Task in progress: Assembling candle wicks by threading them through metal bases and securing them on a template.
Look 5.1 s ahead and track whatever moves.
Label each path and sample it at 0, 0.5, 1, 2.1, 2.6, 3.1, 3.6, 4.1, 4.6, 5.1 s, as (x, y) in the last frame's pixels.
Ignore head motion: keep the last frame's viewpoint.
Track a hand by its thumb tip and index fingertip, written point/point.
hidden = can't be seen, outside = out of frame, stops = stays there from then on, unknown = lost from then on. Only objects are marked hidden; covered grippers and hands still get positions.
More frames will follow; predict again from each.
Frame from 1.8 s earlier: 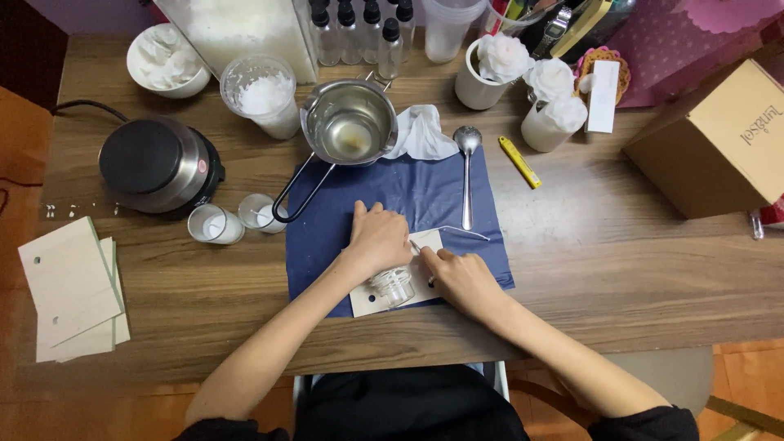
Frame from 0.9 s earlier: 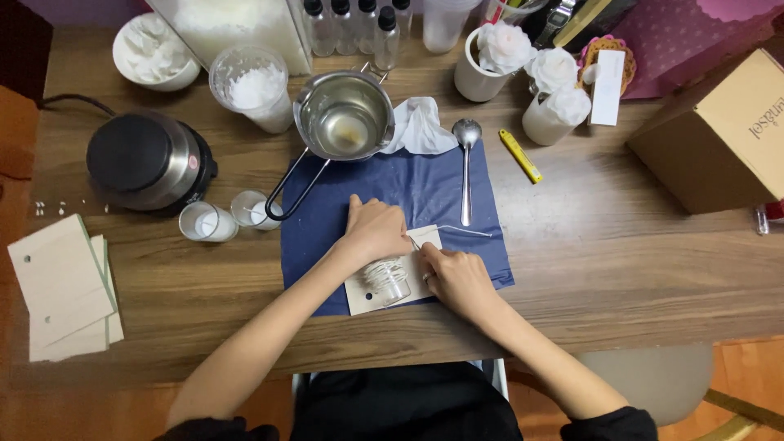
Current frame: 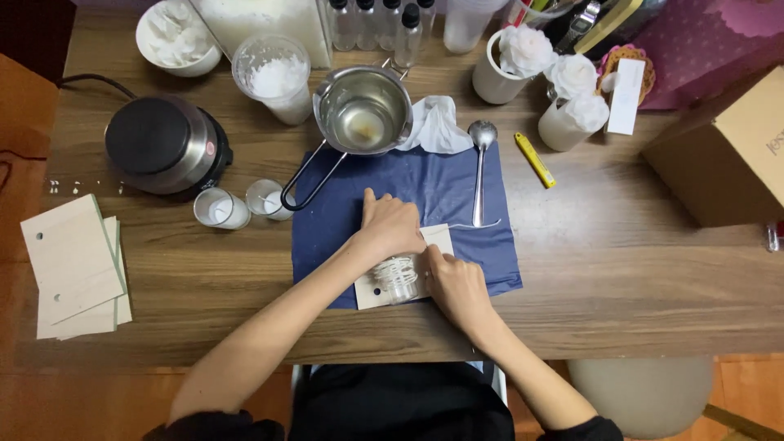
right hand: (435, 272)/(435, 263) (437, 278)/(436, 262) (431, 277)/(434, 256) (433, 281)/(434, 261) (433, 278)/(433, 256) (430, 276)/(433, 251) (429, 275)/(433, 249) (432, 280)/(436, 255) (431, 277)/(434, 252) (429, 271)/(433, 247)

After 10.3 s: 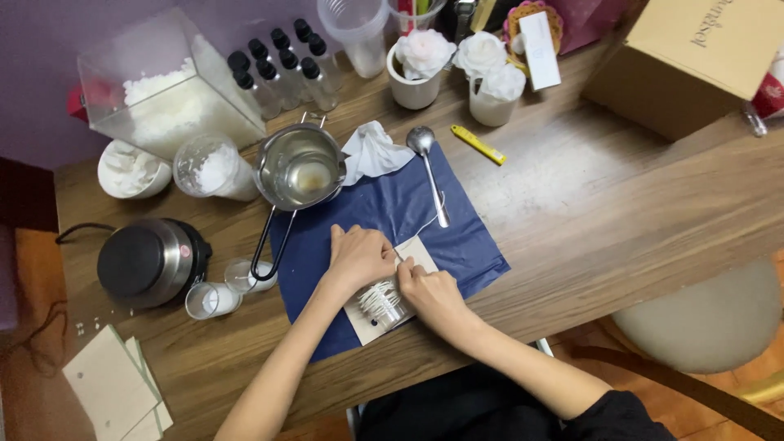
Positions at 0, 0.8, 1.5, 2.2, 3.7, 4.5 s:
clear bottle spool wound with white wick string: (381, 301) (381, 304) (366, 317) (354, 333) outside (322, 54)
thin metal cutting tool: (402, 261) (406, 264) (436, 272) (425, 264) (399, 259) (399, 259)
left hand: (389, 258)/(381, 274) (385, 257)/(381, 272) (370, 268)/(361, 282) (351, 302)/(334, 289) (347, 290)/(334, 261) (375, 283)/(377, 278)
right hand: (419, 281)/(411, 261) (424, 284)/(415, 267) (418, 271)/(417, 269) (404, 282)/(401, 281) (317, 26)/outside (327, 56)/(334, 23)

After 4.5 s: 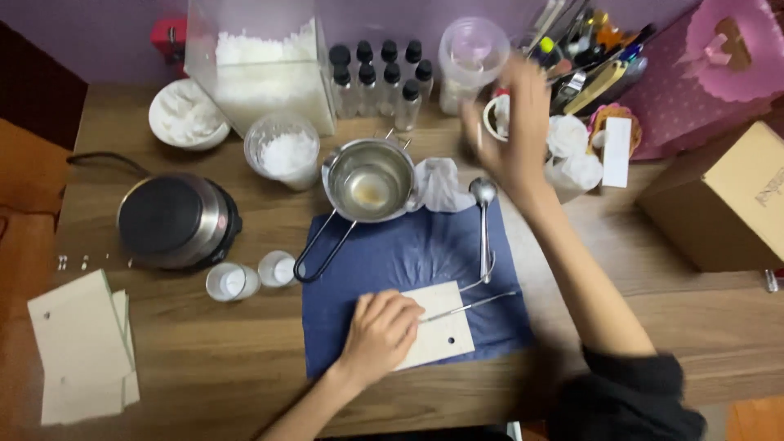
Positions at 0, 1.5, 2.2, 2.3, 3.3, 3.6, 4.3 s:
piece of white wick string: (473, 284) (415, 274) (415, 276) (418, 275) (410, 267) (409, 267) (415, 281)
thin metal cutting tool: (466, 307) (516, 259) stops
pale wooden template board with two holes: (423, 326) (423, 326) (423, 326) (423, 326) (410, 330) (432, 334) (580, 319)
left hand: (416, 320)/(420, 315) (389, 280)/(392, 281) (390, 274)/(396, 280) (394, 275)/(398, 282) (386, 272)/(391, 269) (387, 277)/(390, 277) (419, 331)/(410, 286)
right hand: (466, 97)/(489, 72) (491, 268)/(500, 260) (428, 274)/(445, 278) (435, 268)/(451, 275) (420, 377)/(394, 306) (444, 379)/(431, 310) (471, 346)/(474, 291)

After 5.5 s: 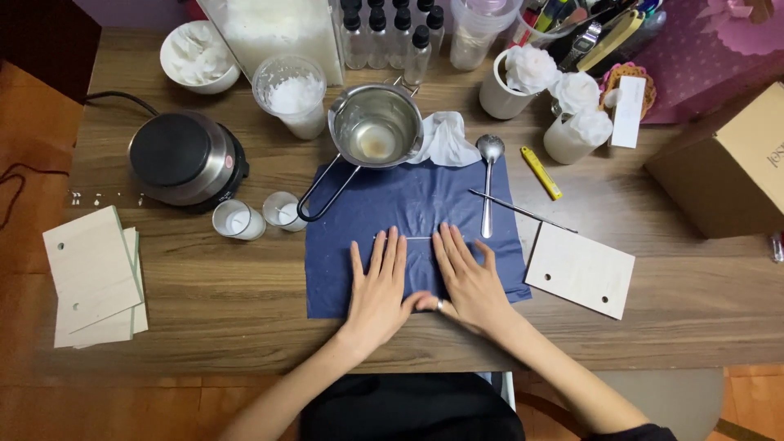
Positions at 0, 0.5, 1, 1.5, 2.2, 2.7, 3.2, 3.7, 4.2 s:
piece of white wick string: (418, 238) (418, 236) (417, 239) (418, 243) (412, 244) (413, 240) (412, 239) (413, 226) (414, 221)
left hand: (426, 297)/(404, 240) (426, 292)/(403, 237) (421, 306)/(398, 243) (424, 307)/(397, 250) (419, 287)/(412, 246) (419, 294)/(404, 238) (417, 289)/(401, 235) (426, 275)/(399, 214) (417, 264)/(393, 206)
right hand: (415, 309)/(432, 235) (418, 307)/(437, 233) (422, 316)/(440, 240) (425, 312)/(444, 246) (410, 321)/(417, 244) (410, 306)/(421, 233) (408, 305)/(422, 229) (409, 282)/(428, 210) (411, 261)/(430, 197)

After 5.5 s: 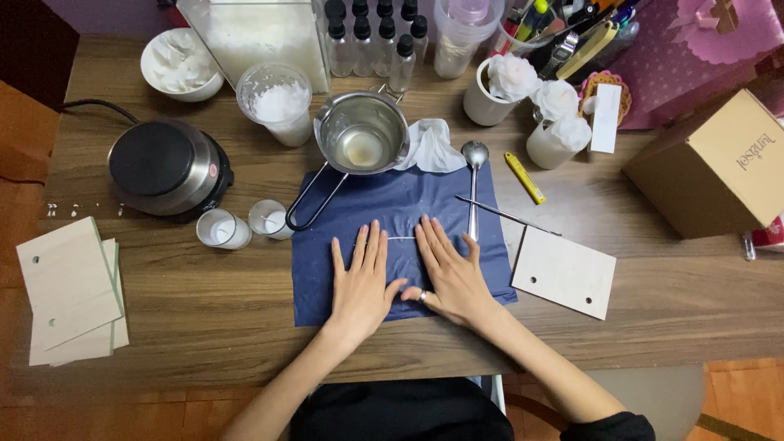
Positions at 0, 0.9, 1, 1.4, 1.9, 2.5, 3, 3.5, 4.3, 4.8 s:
piece of white wick string: (401, 238) (391, 218) (392, 223) (395, 245) (392, 224) (392, 236) (389, 230) (395, 230) (390, 230) (387, 233)
thin metal cutting tool: (508, 216) (508, 216) (508, 216) (508, 216) (508, 216) (508, 216) (508, 216) (507, 214) (504, 207) (481, 121)
left hand: (406, 281)/(385, 233) (401, 250)/(381, 202) (400, 258)/(384, 211) (404, 306)/(389, 253) (401, 268)/(377, 213) (390, 299)/(363, 241) (382, 282)/(354, 227) (373, 246)/(373, 234) (353, 238)/(362, 234) (352, 237)/(354, 236)
right hand: (399, 304)/(417, 229) (380, 275)/(392, 206) (382, 287)/(393, 216) (390, 327)/(400, 252) (377, 277)/(393, 213) (396, 306)/(403, 237) (454, 232)/(458, 210) (510, 227)/(504, 211) (481, 223)/(498, 214) (511, 93)/(471, 111)

